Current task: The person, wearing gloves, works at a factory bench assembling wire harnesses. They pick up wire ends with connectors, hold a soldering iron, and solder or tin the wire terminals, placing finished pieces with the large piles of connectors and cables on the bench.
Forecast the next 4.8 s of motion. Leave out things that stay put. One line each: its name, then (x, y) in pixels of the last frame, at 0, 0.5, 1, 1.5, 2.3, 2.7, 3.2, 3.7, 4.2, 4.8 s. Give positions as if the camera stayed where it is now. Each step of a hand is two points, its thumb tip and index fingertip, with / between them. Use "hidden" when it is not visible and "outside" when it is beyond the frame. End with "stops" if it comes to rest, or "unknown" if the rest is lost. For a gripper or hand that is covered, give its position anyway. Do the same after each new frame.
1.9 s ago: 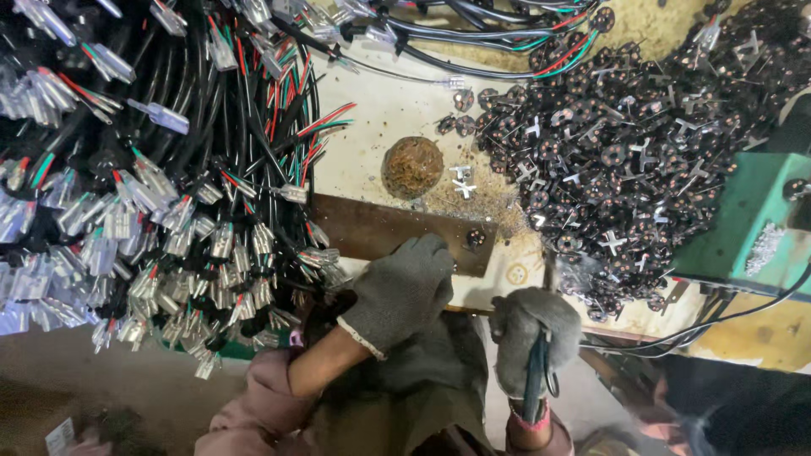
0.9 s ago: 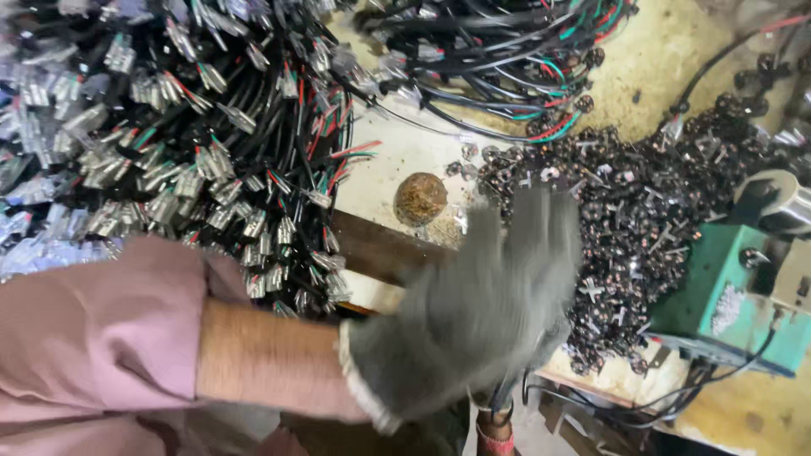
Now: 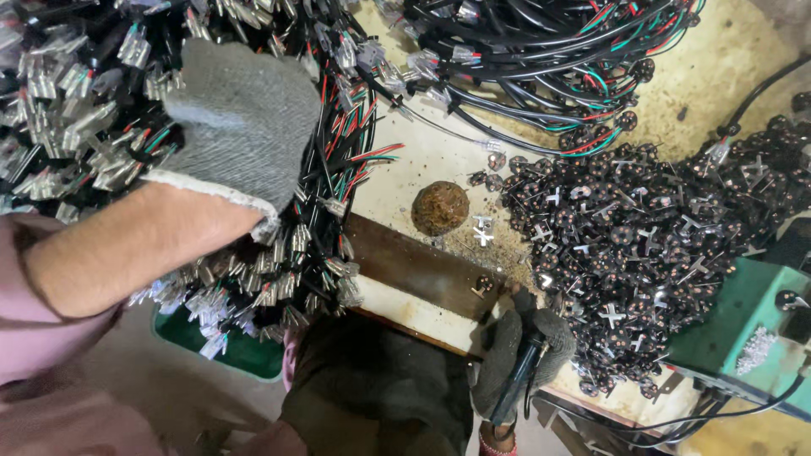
soldering iron with dark blue handle: (525, 364) (501, 387) (527, 410) (501, 378) (480, 398) (506, 391) (514, 386) (504, 364) (509, 370) (486, 385)
black cable with colored wire ends: (304, 146) (372, 328) (410, 334) (406, 335) (402, 337) (410, 344) (416, 342) (399, 277) (391, 309) (394, 311)
small black round contact disc: (483, 285) (483, 285) (483, 285) (483, 285) (483, 285) (483, 285) (483, 285) (474, 296) (460, 292) (460, 292)
left hand: (281, 132)/(264, 98) (411, 343)/(420, 312) (429, 339)/(427, 331) (428, 334)/(434, 320) (430, 343)/(435, 329) (438, 352)/(440, 342) (444, 344)/(441, 330) (439, 260)/(427, 254) (443, 311)/(434, 303) (444, 314)/(444, 302)
right hand: (508, 317)/(524, 309) (476, 351)/(492, 341) (499, 346)/(499, 331) (455, 343)/(497, 335) (459, 360)/(483, 337) (462, 349)/(501, 338) (462, 348)/(486, 333) (465, 319)/(505, 319) (471, 343)/(512, 328) (457, 363)/(477, 350)

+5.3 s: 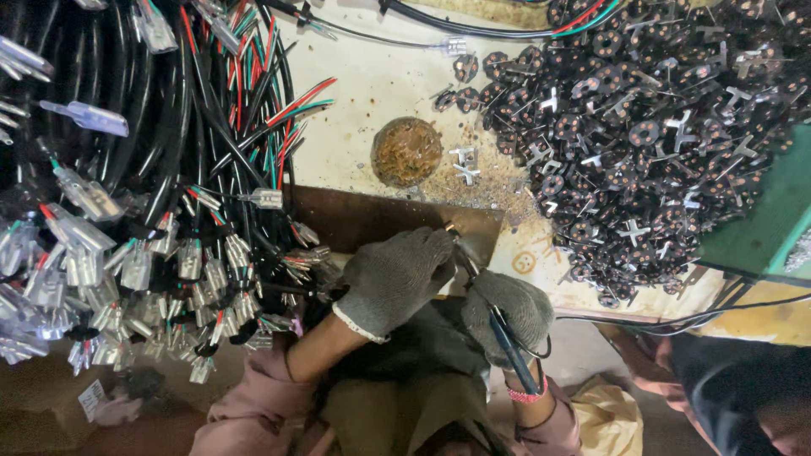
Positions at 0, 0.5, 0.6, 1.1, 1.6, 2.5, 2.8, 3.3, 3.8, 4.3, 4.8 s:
soldering iron with dark blue handle: (495, 317) (499, 311) (501, 314) (499, 318) (504, 314) (498, 320) (555, 316) (541, 342) (559, 342) (488, 288) (541, 307)
black cable with colored wire ends: (393, 267) (392, 262) (392, 262) (392, 268) (394, 267) (393, 273) (390, 266) (377, 275) (390, 275) (392, 275) (374, 269)
small black round contact disc: (451, 233) (451, 233) (451, 233) (451, 233) (451, 233) (451, 233) (449, 238) (433, 248) (452, 248) (436, 246) (419, 244)
left hand: (449, 264)/(445, 246) (447, 252)/(448, 237) (446, 254)/(445, 244) (452, 267)/(443, 252) (453, 259)/(445, 255) (455, 271)/(444, 259) (441, 258)/(437, 251) (428, 261)/(427, 253) (444, 266)/(440, 256) (453, 280)/(438, 260) (422, 254)/(417, 238)
right hand: (470, 305)/(484, 286) (474, 301)/(486, 284) (476, 303)/(489, 285) (472, 297)/(482, 286) (477, 296)/(488, 283) (478, 305)/(493, 292) (532, 307)/(539, 285) (520, 313)/(524, 300) (535, 298)/(520, 288) (466, 257)/(486, 242) (488, 267)/(499, 246)

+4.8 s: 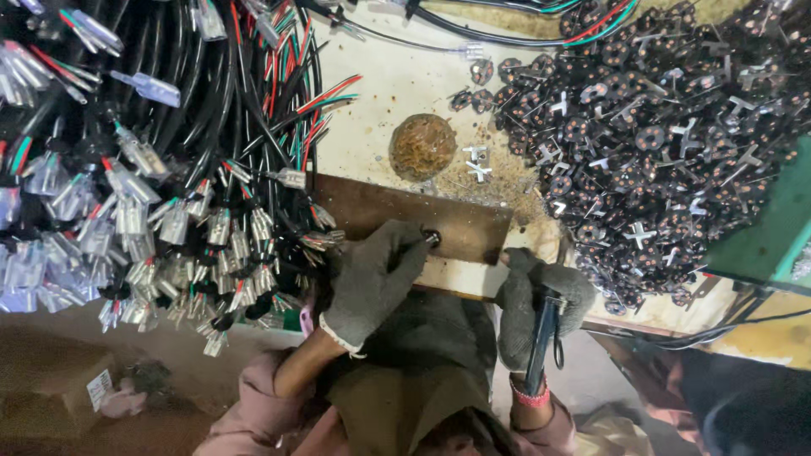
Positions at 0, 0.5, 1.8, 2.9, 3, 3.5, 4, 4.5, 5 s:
soldering iron with dark blue handle: (549, 314) (509, 310) (548, 328) (514, 299) (510, 303) (507, 302) (506, 304) (508, 327) (490, 331)
black cable with colored wire ends: (387, 262) (412, 278) (369, 245) (405, 269) (406, 271) (409, 268) (408, 262) (407, 261) (404, 271)
small black round contact disc: (431, 238) (465, 244) (402, 162) (470, 243) (469, 244) (472, 245) (470, 242) (467, 246) (465, 248)
left hand: (433, 250)/(430, 236) (442, 271)/(446, 245) (416, 228)/(414, 210) (454, 268)/(459, 253) (456, 267)/(457, 251) (458, 269)/(458, 249) (460, 275)/(456, 244) (459, 262)/(455, 249) (459, 273)/(455, 257)
right hand: (497, 272)/(509, 252) (460, 277)/(493, 268) (513, 275)/(542, 277) (483, 271)/(505, 256) (481, 271)/(498, 250) (470, 270)/(486, 241) (473, 272)/(494, 249) (484, 307)/(493, 292) (472, 322)/(479, 302)

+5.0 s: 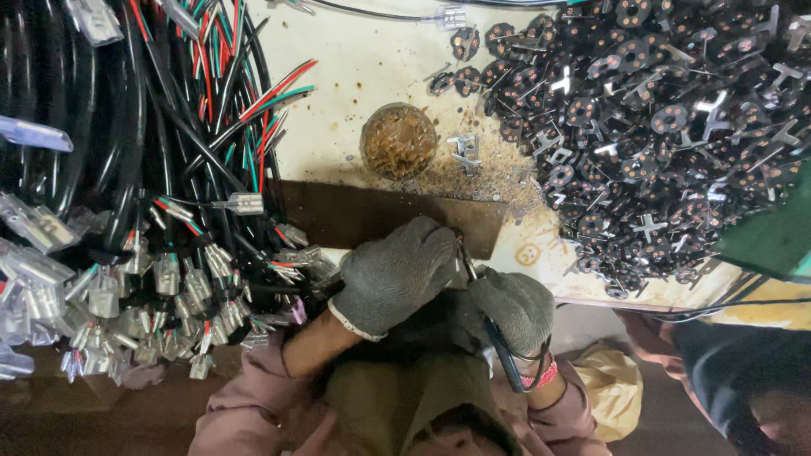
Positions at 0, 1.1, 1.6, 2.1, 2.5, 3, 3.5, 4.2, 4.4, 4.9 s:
soldering iron with dark blue handle: (488, 317) (498, 308) (503, 310) (506, 302) (501, 312) (555, 301) (543, 205) (508, 278) (475, 296) (521, 285)
black cable with colored wire ends: (393, 263) (394, 258) (395, 259) (399, 257) (394, 262) (391, 258) (374, 256) (375, 253) (376, 253) (395, 260)
small black round contact disc: (457, 237) (458, 231) (459, 235) (460, 232) (457, 236) (457, 233) (434, 226) (434, 225) (434, 225) (458, 233)
left hand: (453, 261)/(447, 245) (451, 257)/(452, 234) (456, 267)/(450, 242) (456, 255)/(452, 243) (451, 265)/(450, 248) (443, 253)/(443, 239) (431, 250)/(427, 234) (426, 240)/(424, 231) (428, 235)/(422, 232) (449, 254)/(443, 242)
right hand: (468, 306)/(475, 288) (473, 293)/(486, 278) (467, 297)/(486, 280) (471, 287)/(487, 273) (472, 299)/(485, 285) (532, 278)/(526, 271) (519, 156)/(537, 139) (479, 245)/(497, 235) (476, 257)/(472, 238) (516, 278)/(518, 264)

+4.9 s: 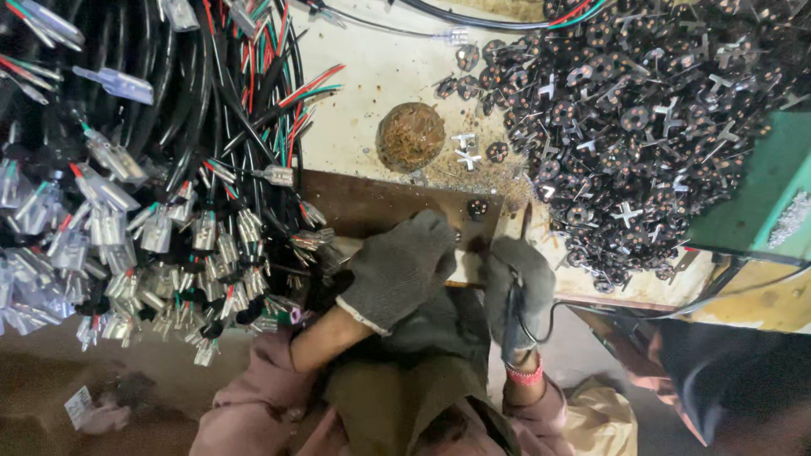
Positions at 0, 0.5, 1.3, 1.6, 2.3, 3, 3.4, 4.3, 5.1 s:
soldering iron with dark blue handle: (514, 289) (493, 273) (548, 267) (545, 269) (550, 319) (514, 297) (518, 305) (528, 303) (500, 273)
black cable with colored wire ends: hidden hidden hidden (178, 82) (415, 316) (410, 280) (410, 291) (414, 282) (368, 243)
left hand: (448, 255)/(443, 243) (435, 270)/(439, 239) (398, 223)/(404, 190) (212, 149)/(185, 97) (434, 318)/(437, 299) (434, 282)/(437, 264) (434, 290)/(435, 269) (450, 281)/(445, 274) (413, 205)/(403, 204)
right hand: (510, 282)/(510, 270) (475, 255)/(498, 239) (514, 230)/(539, 213) (522, 236)/(547, 223) (500, 265)/(498, 256) (457, 275)/(494, 252) (456, 279)/(491, 260) (470, 275)/(517, 261) (459, 230)/(491, 212)

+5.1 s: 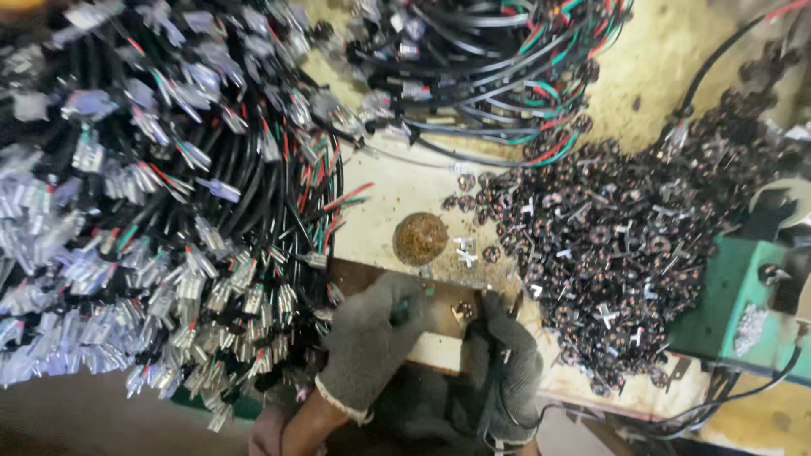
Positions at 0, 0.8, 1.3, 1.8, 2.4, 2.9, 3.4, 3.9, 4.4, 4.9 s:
soldering iron with dark blue handle: (498, 367) (502, 399) (496, 397) (495, 396) (492, 399) (494, 395) (485, 398) (491, 399) (491, 402) (514, 402)
black cable with colored wire ends: (380, 327) (395, 333) (394, 336) stops
left hand: (421, 296)/(412, 295) (445, 322)/(433, 322) (445, 332)/(437, 323) (444, 332)/(437, 325) (447, 342)/(448, 325) (452, 337)/(449, 318) (451, 344)/(446, 329) stops
right hand: (462, 323)/(489, 308) (486, 375)/(492, 359) (474, 377)/(483, 360) (465, 382)/(478, 365) (463, 383)/(478, 361) (467, 376)/(481, 361) (464, 378)/(476, 364) (469, 373)/(479, 363) (467, 379)/(478, 366) (497, 373)/(505, 360)

